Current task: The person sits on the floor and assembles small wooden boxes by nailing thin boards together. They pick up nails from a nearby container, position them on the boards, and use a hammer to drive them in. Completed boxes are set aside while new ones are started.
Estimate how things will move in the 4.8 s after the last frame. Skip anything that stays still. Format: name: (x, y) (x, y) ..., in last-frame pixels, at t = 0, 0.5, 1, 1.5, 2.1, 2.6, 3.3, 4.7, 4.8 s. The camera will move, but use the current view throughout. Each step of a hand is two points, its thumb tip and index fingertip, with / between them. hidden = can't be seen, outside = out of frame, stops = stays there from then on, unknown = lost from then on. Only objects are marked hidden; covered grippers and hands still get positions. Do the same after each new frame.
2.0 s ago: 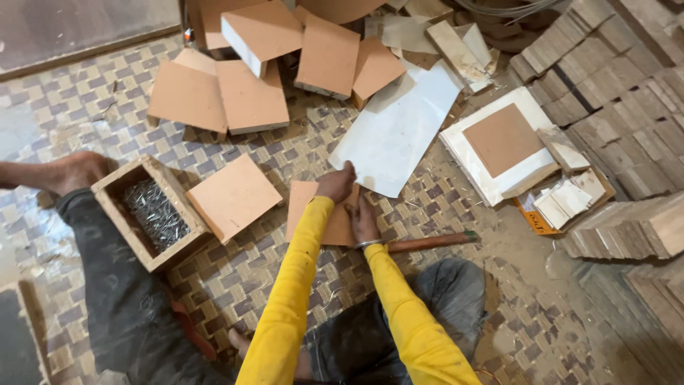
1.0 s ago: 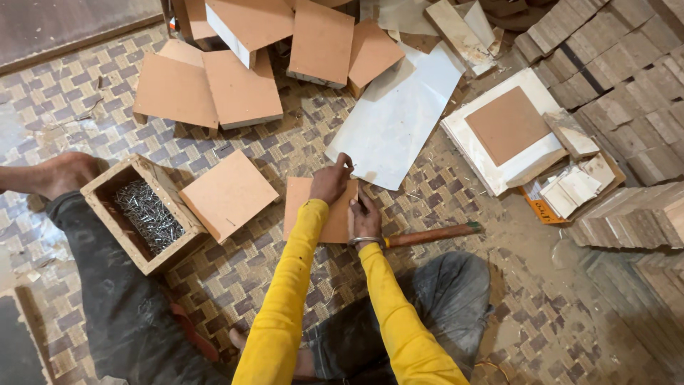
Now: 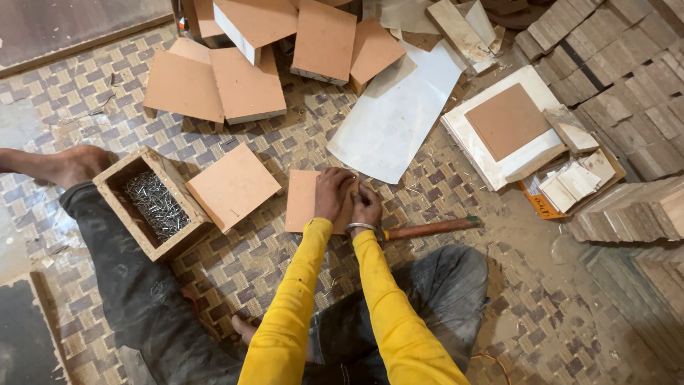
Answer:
hammer with reddish wooden handle: (422, 229) (422, 229) (422, 229) (422, 229) (422, 229) (425, 200) (407, 189) (410, 184) (410, 191)
right hand: (353, 184)/(358, 175) (353, 184)/(357, 176) (353, 184)/(359, 176) (357, 186)/(361, 177) (385, 209)/(390, 194) (428, 200)/(435, 195) (406, 189)/(417, 188) stops

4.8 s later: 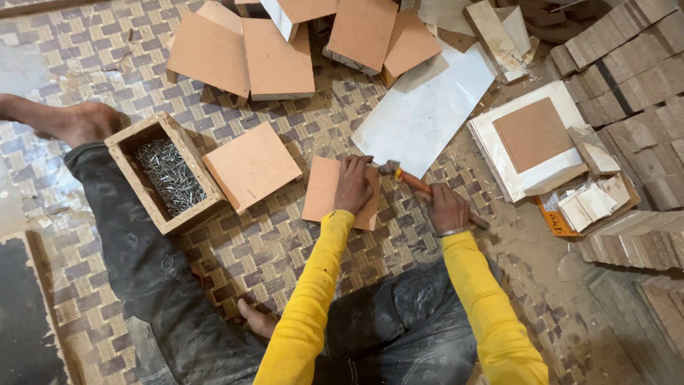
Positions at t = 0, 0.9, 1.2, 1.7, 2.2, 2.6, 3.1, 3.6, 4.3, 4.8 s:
small tan wooden box with white sides: (341, 192) (341, 190) (343, 189) (344, 190) (345, 188) (344, 185) (342, 151) (359, 103) (340, 96) (349, 121)
hammer with reddish wooden handle: (427, 191) (437, 169) (431, 180) (431, 165) (437, 189) (437, 208) (436, 208) (440, 214) stops
left hand: (364, 181)/(370, 156) (362, 177)/(370, 147) (364, 178)/(371, 147) (367, 178)/(371, 146) (360, 174)/(370, 143) (336, 194)/(326, 190) (322, 207)/(337, 173) (338, 101)/(337, 92) (309, 96)/(307, 105) (346, 108)/(351, 98)
right hand: (423, 184)/(432, 187) (434, 174)/(437, 173) (427, 178)/(441, 174) (435, 168)/(439, 166) (435, 194)/(441, 184) (386, 182)/(397, 160) (422, 182)/(422, 175) (420, 180)/(432, 172) (399, 198)/(412, 182) (397, 199)/(415, 189)

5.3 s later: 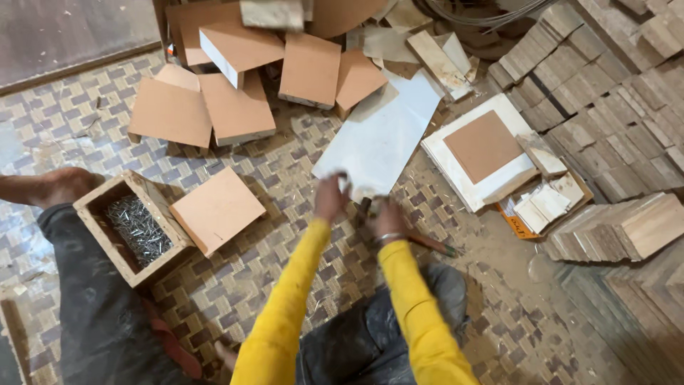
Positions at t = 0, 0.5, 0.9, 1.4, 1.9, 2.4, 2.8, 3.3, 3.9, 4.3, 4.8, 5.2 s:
thin tan board: (483, 147) (477, 150) (428, 169) (243, 193) (241, 206) (286, 225) (296, 211) (285, 212) (279, 212) (271, 224) (268, 222) (274, 214)
partly assembled tan wooden box: (218, 211) (218, 211) (218, 211) (206, 212) (208, 211) (240, 209) (226, 221) stops
white-faced wooden side strip: (542, 155) (542, 155) (542, 155) (542, 155) (542, 155) (542, 155) (542, 155) (542, 155) (542, 155) (539, 154) (504, 171) (347, 224)
left hand: (353, 180)/(349, 169) (364, 206)/(358, 196) (376, 216)/(368, 200) (230, 184)/(216, 187) (237, 191)/(237, 191) (273, 204)/(273, 200) (252, 235)/(257, 235) (289, 218)/(286, 222) (292, 220)/(296, 222) (281, 244)/(284, 244) (281, 241)/(283, 240) (286, 230)/(289, 227)
right hand: (365, 212)/(376, 189) (432, 184)/(462, 150) (424, 207)/(426, 183) (308, 222)/(315, 192) (267, 203)/(290, 168) (303, 224)/(310, 219) (326, 206)/(331, 212) (319, 211)/(321, 202) (440, 178)/(454, 168) (533, 163)/(564, 150) (494, 189)/(501, 191) (350, 237)/(360, 230)

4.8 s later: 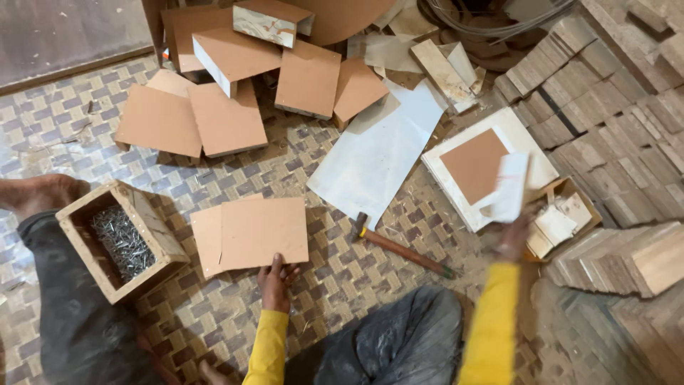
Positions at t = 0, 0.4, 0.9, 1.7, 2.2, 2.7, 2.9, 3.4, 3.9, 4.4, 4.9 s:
thin tan board: (264, 232) (271, 221) (285, 215) (284, 213) (284, 213) (292, 215) stops
white-faced wooden side strip: (511, 187) (344, 239) (329, 229) (352, 269) (343, 261) (325, 252) (325, 243) (323, 222) hidden hidden hidden
left hand: (277, 251)/(280, 250) (283, 240)/(287, 237) (297, 235)/(301, 233) (295, 235)/(301, 232) (295, 235)/(301, 233) (306, 235)/(312, 234) (304, 237)/(310, 235) (304, 236)/(309, 234) (307, 236)/(312, 235) stops
right hand: (500, 204)/(507, 206) (348, 249)/(359, 242) (331, 233)/(344, 224) (364, 236)/(355, 232) (364, 264)/(361, 229) (322, 250)/(333, 227) (324, 249)/(335, 241) (322, 246)/(333, 240) (325, 247)/(336, 227) (327, 246)/(336, 230) (332, 246)/(337, 233)

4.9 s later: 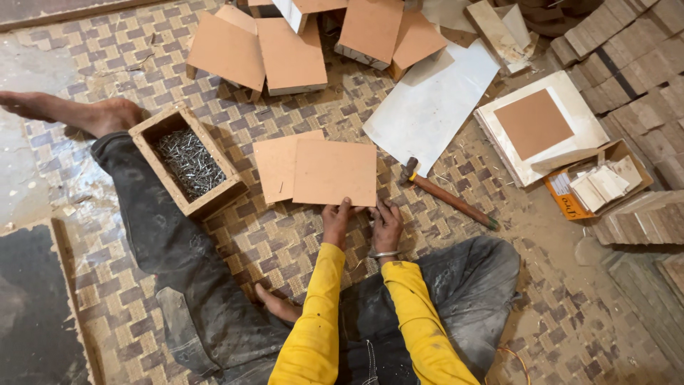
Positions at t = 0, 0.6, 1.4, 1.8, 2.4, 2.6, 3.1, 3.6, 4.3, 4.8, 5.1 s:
left hand: (349, 194)/(351, 193) (349, 193)/(351, 192) (346, 196)/(349, 197) (347, 195)/(349, 196) (342, 193)/(344, 206) (249, 162)/(246, 163) (204, 155)/(206, 156) (286, 186)/(282, 169) (359, 191)/(361, 185) stops
right hand: (371, 203)/(377, 191) (371, 203)/(377, 191) (370, 204)/(376, 195) (371, 206)/(375, 198) (376, 214)/(370, 196) (376, 212)/(370, 194) (373, 209)/(369, 188) (371, 208)/(368, 188) (361, 223)/(361, 196) (369, 215)/(376, 195) (429, 199)/(448, 175)

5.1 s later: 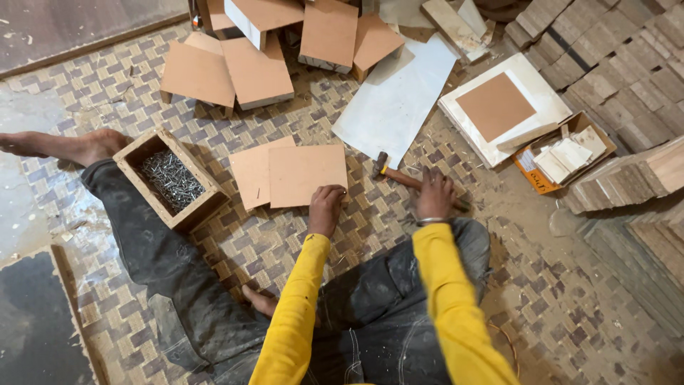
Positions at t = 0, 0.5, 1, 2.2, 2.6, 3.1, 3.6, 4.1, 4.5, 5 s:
hammer with reddish wooden handle: (419, 185) (403, 186) (398, 198) (402, 193) (397, 195) (398, 196) (398, 192) (397, 191) (399, 194) (399, 187)
left hand: (343, 195)/(344, 190) (344, 193)/(345, 188) (343, 192)/(346, 186) (343, 192)/(344, 187) (345, 190)/(344, 185) (345, 190)/(345, 185) (345, 190)/(346, 185) (346, 191)/(346, 186) (347, 190)/(347, 186) (348, 200)/(341, 168)
right hand: (411, 192)/(426, 167) (401, 181)/(409, 186) (398, 192)/(412, 205) (402, 182)/(407, 192) (401, 180)/(405, 192) (403, 178)/(407, 187) (404, 177)/(409, 193) (404, 177)/(409, 187) (406, 176)/(408, 184) (403, 171)/(409, 180)

